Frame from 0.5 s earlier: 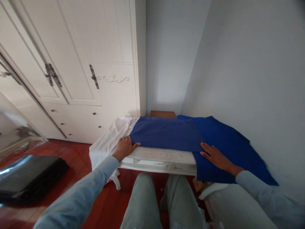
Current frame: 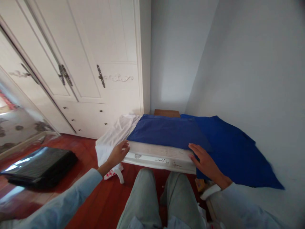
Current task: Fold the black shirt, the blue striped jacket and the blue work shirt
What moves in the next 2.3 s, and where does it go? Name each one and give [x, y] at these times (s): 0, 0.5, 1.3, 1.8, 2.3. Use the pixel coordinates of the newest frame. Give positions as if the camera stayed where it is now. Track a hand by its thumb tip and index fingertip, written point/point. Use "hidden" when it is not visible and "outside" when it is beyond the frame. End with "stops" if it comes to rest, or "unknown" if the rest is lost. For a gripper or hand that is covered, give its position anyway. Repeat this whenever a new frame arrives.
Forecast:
left hand: [129, 147]/[129, 142] [153, 141]/[154, 142] unknown
right hand: [189, 155]/[187, 147] [169, 150]/[167, 150] [212, 133]/[204, 134] [198, 124]/[194, 127] [185, 121]/[185, 122]

